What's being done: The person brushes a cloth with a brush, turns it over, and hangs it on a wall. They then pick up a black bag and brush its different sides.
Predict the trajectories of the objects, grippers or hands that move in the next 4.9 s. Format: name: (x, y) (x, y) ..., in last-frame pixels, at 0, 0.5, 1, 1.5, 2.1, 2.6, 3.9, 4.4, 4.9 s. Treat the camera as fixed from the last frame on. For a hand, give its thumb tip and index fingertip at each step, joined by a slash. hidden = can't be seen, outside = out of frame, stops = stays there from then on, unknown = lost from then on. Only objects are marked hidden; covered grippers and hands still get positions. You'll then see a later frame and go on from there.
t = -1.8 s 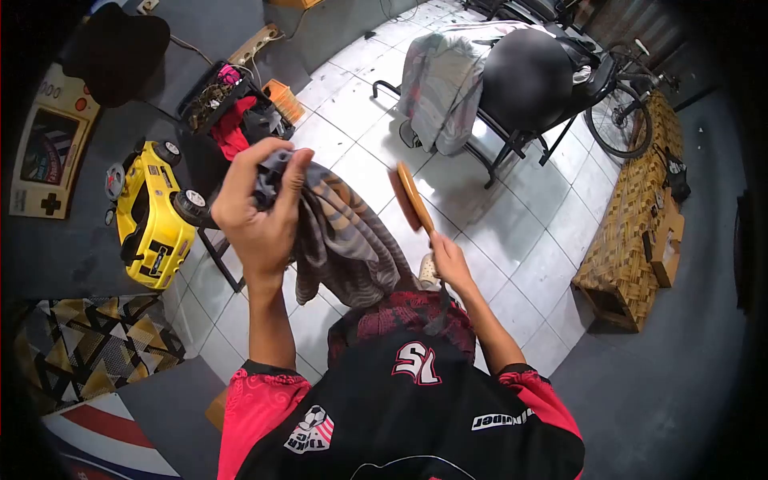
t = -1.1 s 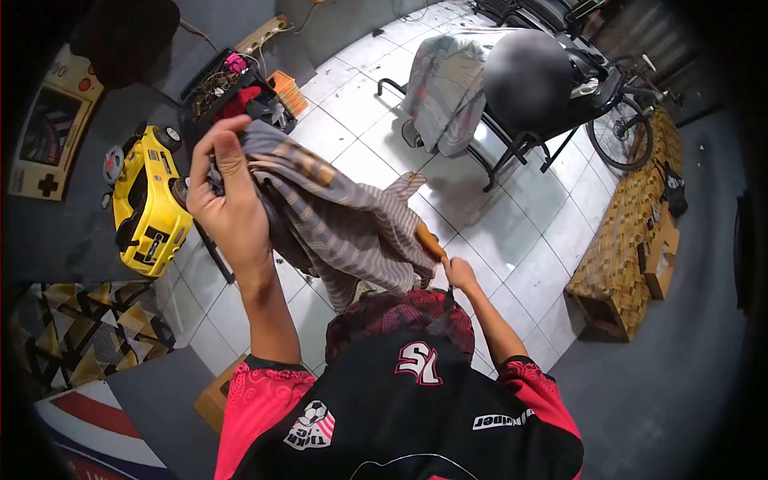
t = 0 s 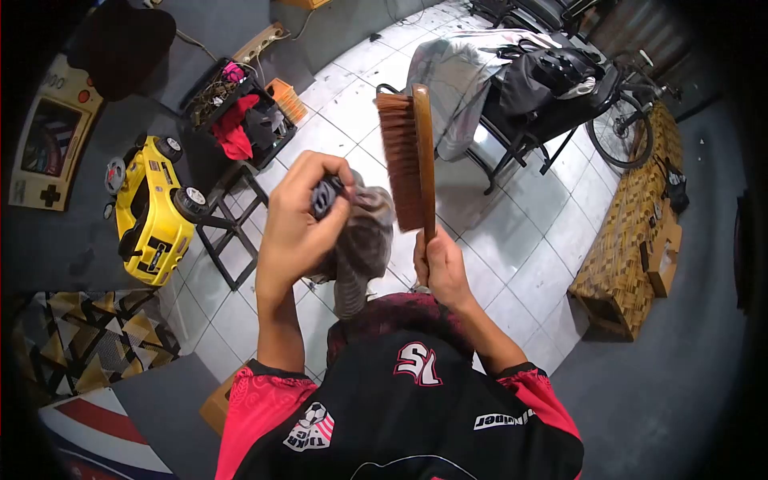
brown and gold striped cloth: (362, 240) (339, 243) (381, 232) (329, 243) (338, 269) (374, 254) (337, 266) (369, 259) (354, 241)
wooden hand brush: (412, 166) (436, 273) (381, 200) (441, 251) (397, 253) (454, 200) (448, 281) (407, 221) (434, 241)
left hand: (342, 200)/(342, 184) (266, 224)/(245, 214) (334, 230)/(324, 222) (251, 226)/(227, 226) (265, 225)/(236, 262) (368, 192)/(314, 224) (250, 171)/(214, 226) (345, 170)/(294, 219) (289, 134)/(259, 182)
right hand: (433, 238)/(421, 253) (443, 275)/(454, 283) (416, 255)/(411, 262) (456, 266)/(464, 275) (417, 267)/(428, 271) (463, 248)/(442, 270) (455, 284)/(471, 292) (440, 260)/(436, 282) (452, 265)/(457, 278)

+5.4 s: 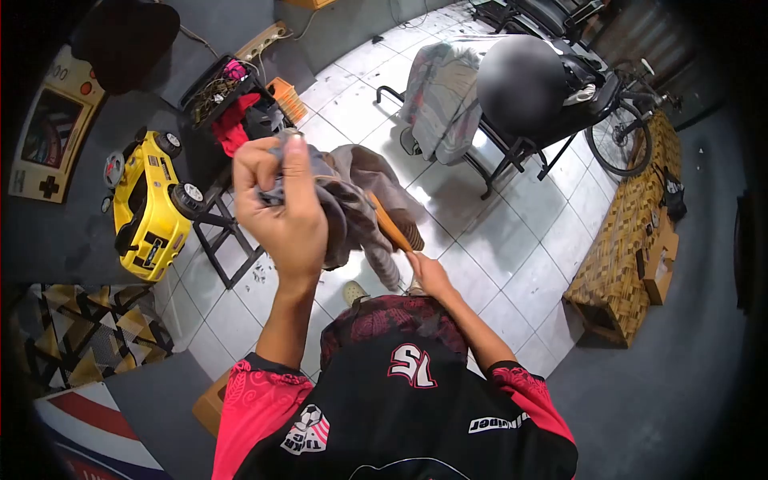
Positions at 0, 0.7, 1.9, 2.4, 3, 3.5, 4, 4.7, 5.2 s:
brown and gold striped cloth: (354, 206) (328, 207) (304, 207) (311, 219) (376, 261) (332, 252) (319, 268) (353, 243) (366, 247)
wooden hand brush: (390, 226) (361, 197) (405, 197) (403, 252) (392, 202) (436, 268) (395, 264) (439, 188) (430, 154)
left hand: (296, 141)/(276, 182) (259, 166)/(255, 196) (254, 179)/(237, 176) (213, 169)/(184, 170) (344, 169)/(324, 188) (186, 210)/(205, 216) (195, 293)/(200, 263) (316, 157)/(322, 167) (313, 191)/(332, 183)
right hand: (408, 257)/(414, 260) (379, 251)/(386, 259) (426, 236)/(424, 256) (421, 275)/(428, 277) (424, 254)/(414, 273) (448, 281)/(458, 291) (408, 264)/(425, 283) (445, 226)/(443, 245) (402, 244)/(403, 234)

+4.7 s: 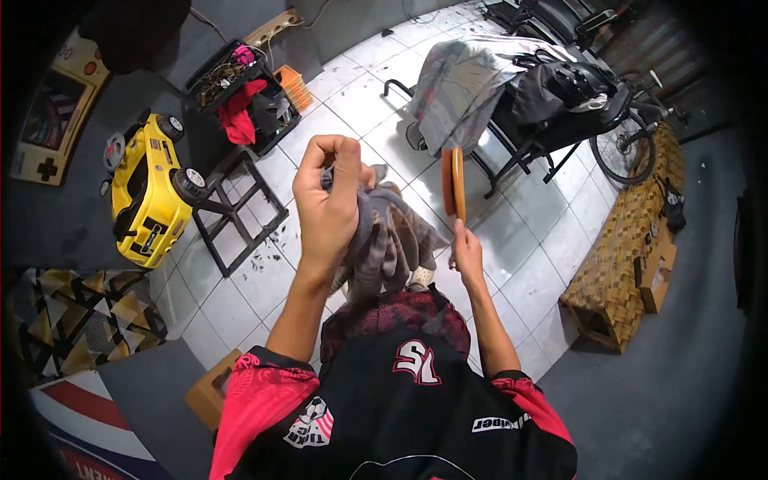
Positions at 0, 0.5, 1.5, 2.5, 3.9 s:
brown and gold striped cloth: (384, 238) (385, 242) (387, 256) (372, 254) (371, 255)
wooden hand brush: (454, 185) (453, 151) (408, 250) (494, 151) (408, 253)
left hand: (351, 144)/(355, 156) (336, 180)/(353, 173) (330, 276)/(337, 266) (294, 234)/(282, 208) (328, 265)/(345, 255)
right hand: (457, 223)/(454, 242) (420, 240)/(422, 229) (445, 280)/(450, 264) (503, 226)/(500, 212) (444, 291)/(441, 285)

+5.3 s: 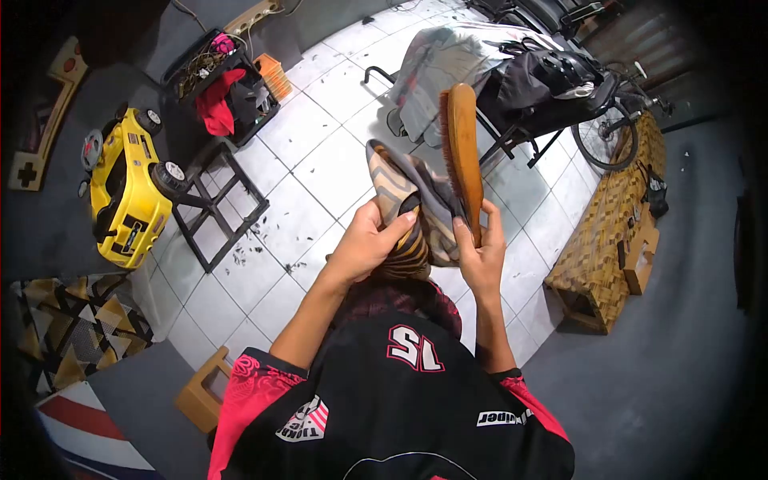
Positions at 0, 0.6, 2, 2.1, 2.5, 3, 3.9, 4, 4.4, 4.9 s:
brown and gold striped cloth: (410, 210) (431, 224) (336, 276) (338, 288) (346, 279) (364, 238) (415, 237) (410, 253) (383, 246) (390, 237)
wooden hand brush: (462, 156) (557, 161) (405, 265) (382, 281) (385, 304) (550, 171) (655, 256) (648, 339) (451, 266) (585, 282)
left hand: (411, 214)/(412, 205) (393, 221)/(398, 223) (335, 297)/(357, 281) (320, 289)/(331, 272) (293, 292)/(304, 283) (271, 168)/(276, 140) (271, 194)/(248, 173) (276, 224)/(261, 209) (302, 299)/(307, 280) (313, 233)/(312, 192)
right hand: (461, 220)/(474, 204) (525, 218)/(536, 211) (408, 333)/(412, 322) (400, 352)/(390, 327) (409, 354)/(413, 341) (507, 231)/(515, 209) (579, 226)/(580, 208) (591, 249)/(606, 229) (465, 309)/(465, 307) (530, 259)/(542, 237)

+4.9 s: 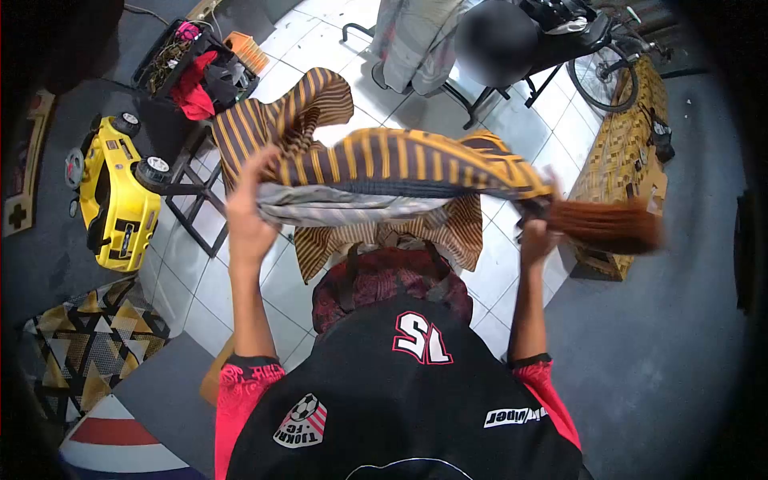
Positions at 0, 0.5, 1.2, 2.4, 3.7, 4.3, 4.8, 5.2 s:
brown and gold striped cloth: (372, 186) (393, 230) (390, 241) (386, 189) (417, 207) (391, 217) (412, 189) (393, 208)
wooden hand brush: (602, 224) (480, 233) (450, 240) (434, 224) (394, 225) (432, 177) (608, 149) (555, 186)
left hand: (284, 194)/(275, 150) (318, 297)/(309, 306) (328, 276)/(327, 266) (306, 253)/(307, 252) (404, 222)/(408, 202) (334, 186)/(358, 176) (268, 139)/(280, 116) (323, 225)/(315, 211)
right hand: (538, 200)/(549, 174) (481, 274)/(476, 283) (452, 267)/(456, 276) (460, 254)/(461, 249) (419, 276)/(412, 266) (441, 234)/(436, 228) (538, 179)/(542, 185) (516, 238)/(519, 221)

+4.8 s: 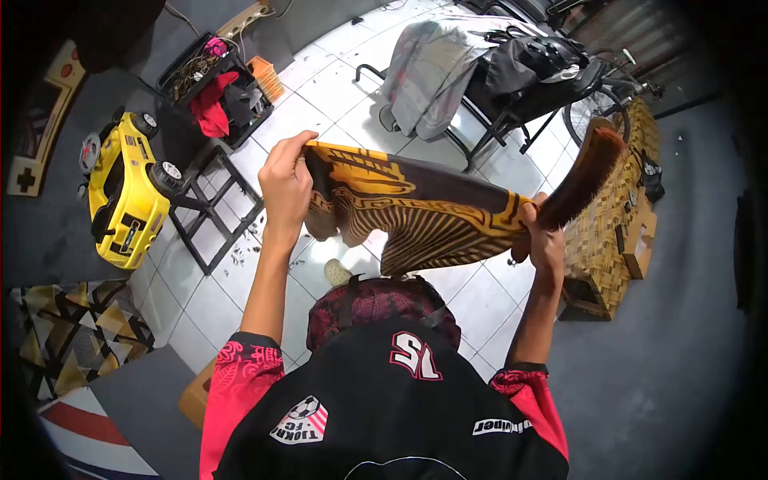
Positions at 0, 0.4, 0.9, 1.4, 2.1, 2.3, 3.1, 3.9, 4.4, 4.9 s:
brown and gold striped cloth: (414, 210) (395, 231) (379, 268) (372, 273) (393, 232) (378, 242) (420, 174) (407, 249) (434, 217) (501, 201)
wooden hand brush: (583, 178) (539, 218) (474, 275) (454, 262) (557, 214) (470, 255) (627, 171) (550, 221) (589, 200) (638, 231)
left hand: (296, 155)/(310, 136) (331, 240)/(324, 228) (309, 322)/(312, 318) (275, 264)/(278, 265) (286, 202)/(302, 179) (281, 226)/(294, 209) (253, 80)/(267, 56) (276, 208)/(289, 186) (308, 134)/(301, 147) (394, 91)/(388, 91)
right hand: (522, 207)/(526, 213) (504, 264)/(507, 250) (452, 312)/(453, 312) (464, 303)/(465, 301) (529, 250)/(524, 250) (472, 308)/(482, 306) (578, 187)/(583, 169) (534, 261)/(531, 238) (564, 241)/(562, 239) (608, 245)/(605, 242)

